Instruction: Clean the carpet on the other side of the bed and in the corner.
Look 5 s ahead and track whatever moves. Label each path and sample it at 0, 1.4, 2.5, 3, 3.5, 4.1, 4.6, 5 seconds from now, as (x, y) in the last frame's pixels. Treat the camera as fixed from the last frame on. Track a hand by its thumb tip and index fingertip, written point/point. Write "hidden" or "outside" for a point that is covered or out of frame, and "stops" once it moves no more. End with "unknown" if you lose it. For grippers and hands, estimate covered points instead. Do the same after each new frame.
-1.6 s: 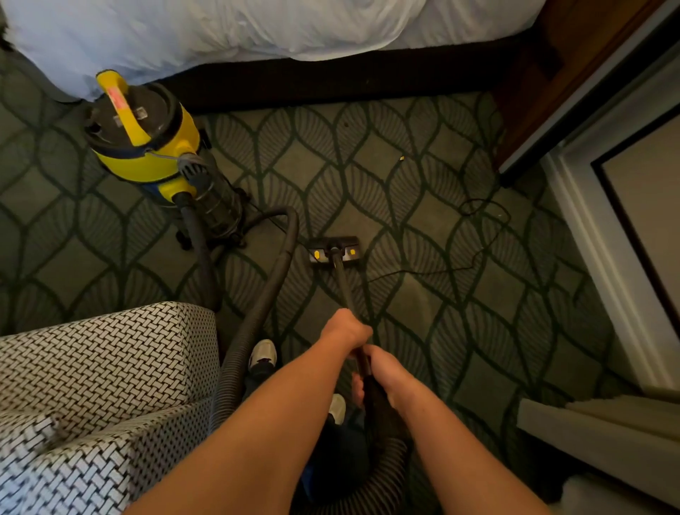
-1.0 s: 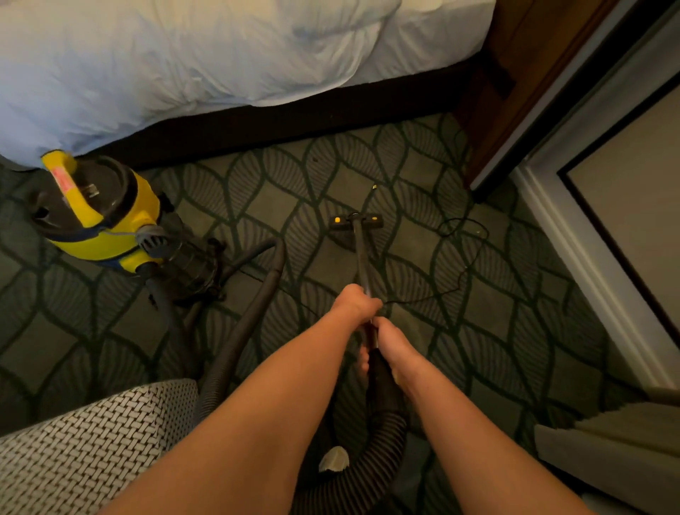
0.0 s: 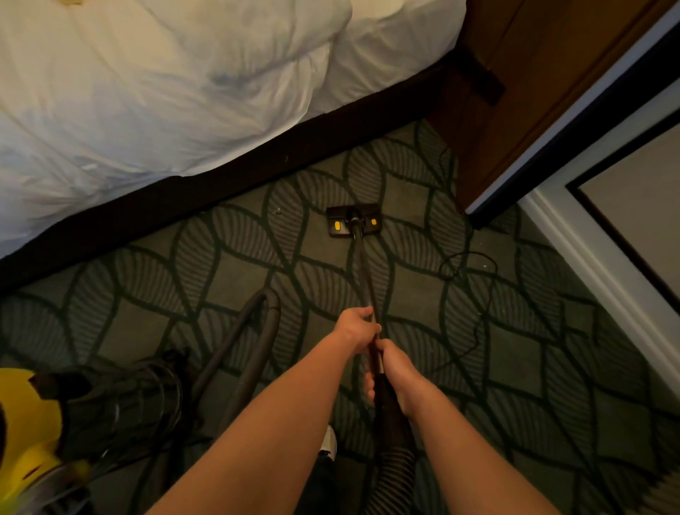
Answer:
vacuum wand with black floor head and hose: (368, 289) (415, 355) (278, 220) (288, 229) (317, 247) (368, 242) (261, 212) (184, 162)
left hand: (378, 329)/(370, 311) (444, 392)/(440, 395) (305, 249)/(303, 250) (315, 262)/(317, 263) (343, 276)/(340, 276) (406, 272)/(400, 273) (308, 222)/(303, 231) (229, 168)/(230, 179)
right hand: (376, 342)/(367, 368) (453, 418)/(457, 475) (300, 255)/(291, 284) (311, 266)/(308, 291) (342, 285)/(346, 314) (411, 277)/(428, 315) (315, 238)/(337, 250) (234, 172)/(251, 176)

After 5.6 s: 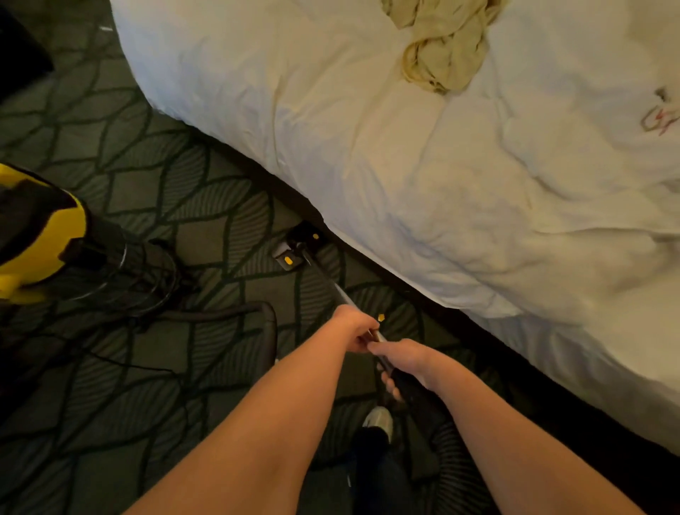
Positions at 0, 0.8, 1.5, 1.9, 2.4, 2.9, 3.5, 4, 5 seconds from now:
vacuum wand with black floor head and hose: (341, 295) (408, 336) (429, 401) (441, 468) outside outside outside outside outside
left hand: (377, 329)/(372, 331) (444, 375)/(445, 373) (455, 443)/(458, 435) outside/(472, 512) outside outside outside outside outside
right hand: (368, 347)/(379, 370) (448, 387)/(464, 417) (462, 465)/(483, 514) outside outside outside outside outside outside

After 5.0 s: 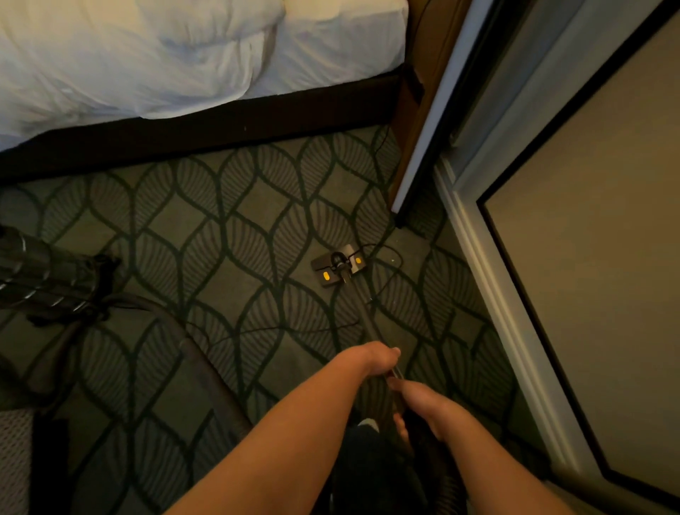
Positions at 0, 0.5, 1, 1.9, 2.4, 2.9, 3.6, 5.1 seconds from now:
vacuum wand with black floor head and hose: (369, 326) (399, 383) (387, 366) (424, 354) (424, 323) (447, 322) (434, 308) (353, 271)
left hand: (396, 349)/(382, 356) (433, 413)/(413, 415) (409, 398)/(394, 391) (407, 381)/(408, 388) (412, 316)/(408, 330) (430, 316)/(422, 335) (418, 297)/(404, 317) (348, 296)/(340, 295)
right hand: (391, 380)/(393, 410) (424, 459)/(427, 497) (386, 462)/(402, 482) (394, 385)/(384, 395) (385, 336)/(373, 339) (404, 345)/(404, 347) (380, 310)/(372, 304) (311, 305)/(310, 301)

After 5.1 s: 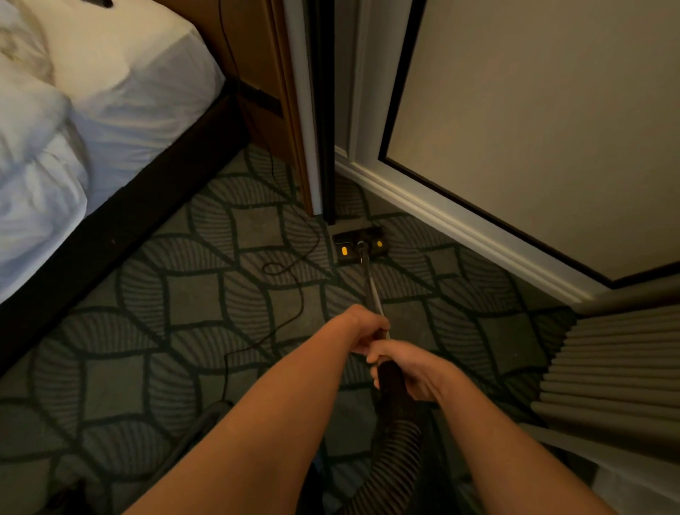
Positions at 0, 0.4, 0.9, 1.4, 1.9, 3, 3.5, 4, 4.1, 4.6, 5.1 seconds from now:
vacuum wand with black floor head and hose: (374, 299) (371, 330) (398, 371) (432, 394) (396, 336) (308, 262) (347, 305) (417, 368) (427, 379) (473, 440) outside
left hand: (386, 324)/(383, 331) (382, 358)/(378, 368) (415, 407)/(403, 406) (467, 444)/(473, 457) (411, 370)/(402, 385) (306, 293)/(299, 297) (358, 350)/(355, 350) (446, 421)/(447, 426) (463, 428)/(464, 437) (518, 505)/(517, 513) outside
right hand: (368, 364)/(361, 360) (361, 394)/(363, 402) (400, 443)/(399, 469) (454, 470)/(459, 488) (381, 412)/(379, 424) (272, 312)/(269, 319) (341, 372)/(330, 376) (445, 457)/(451, 470) (462, 468)/(469, 479) outside outside

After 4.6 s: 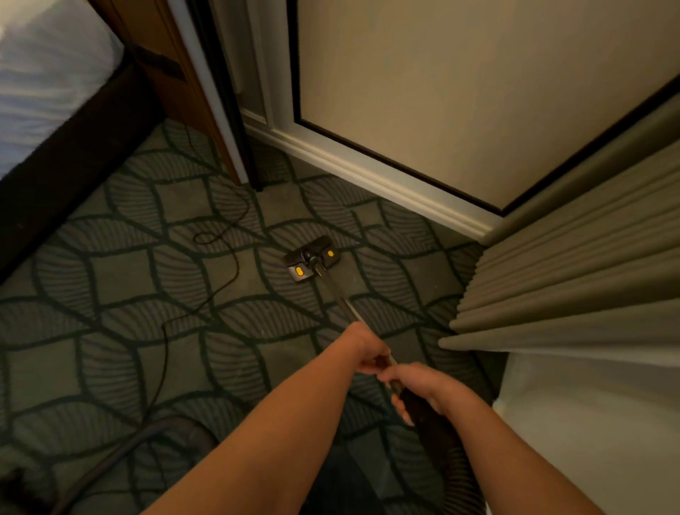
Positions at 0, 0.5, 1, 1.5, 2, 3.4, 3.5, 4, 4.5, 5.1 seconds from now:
vacuum wand with black floor head and hose: (350, 309) (333, 398) (258, 424) (275, 389) (278, 394) (421, 252) (420, 260) (421, 291) (375, 332) (381, 283)
left hand: (387, 351)/(383, 353) (351, 439)/(348, 450) (246, 466)/(246, 479) (268, 467)/(259, 484) (270, 492)/(265, 506) (405, 301)/(402, 306) (405, 306)/(402, 312) (400, 348)/(398, 350) (345, 392)/(343, 398) (353, 352)/(348, 357)
right hand: (380, 384)/(390, 392) (336, 472)/(339, 495) (264, 454)/(255, 459) (261, 417)/(257, 427) (264, 424)/(261, 434) (398, 275)/(396, 280) (398, 281)/(395, 286) (399, 314)/(392, 319) (353, 347)/(340, 355) (355, 307)/(348, 316)

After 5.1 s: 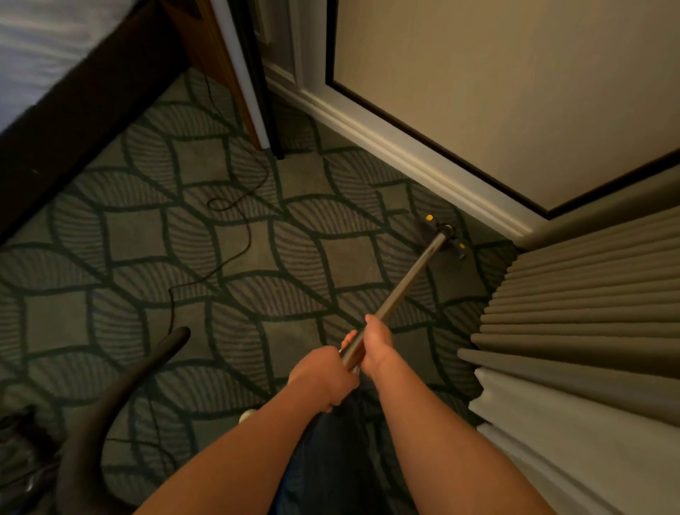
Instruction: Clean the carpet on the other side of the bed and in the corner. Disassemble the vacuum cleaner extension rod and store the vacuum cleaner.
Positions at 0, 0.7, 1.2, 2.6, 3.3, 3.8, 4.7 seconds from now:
vacuum wand with black floor head and hose: (395, 297) (397, 270) (336, 346) (299, 502) outside outside outside
left hand: (351, 377)/(345, 383) (379, 349)/(373, 351) (302, 436)/(302, 445) outside outside outside outside
right hand: (362, 316)/(353, 325) (379, 296)/(370, 304) (322, 361)/(308, 375) outside outside outside outside

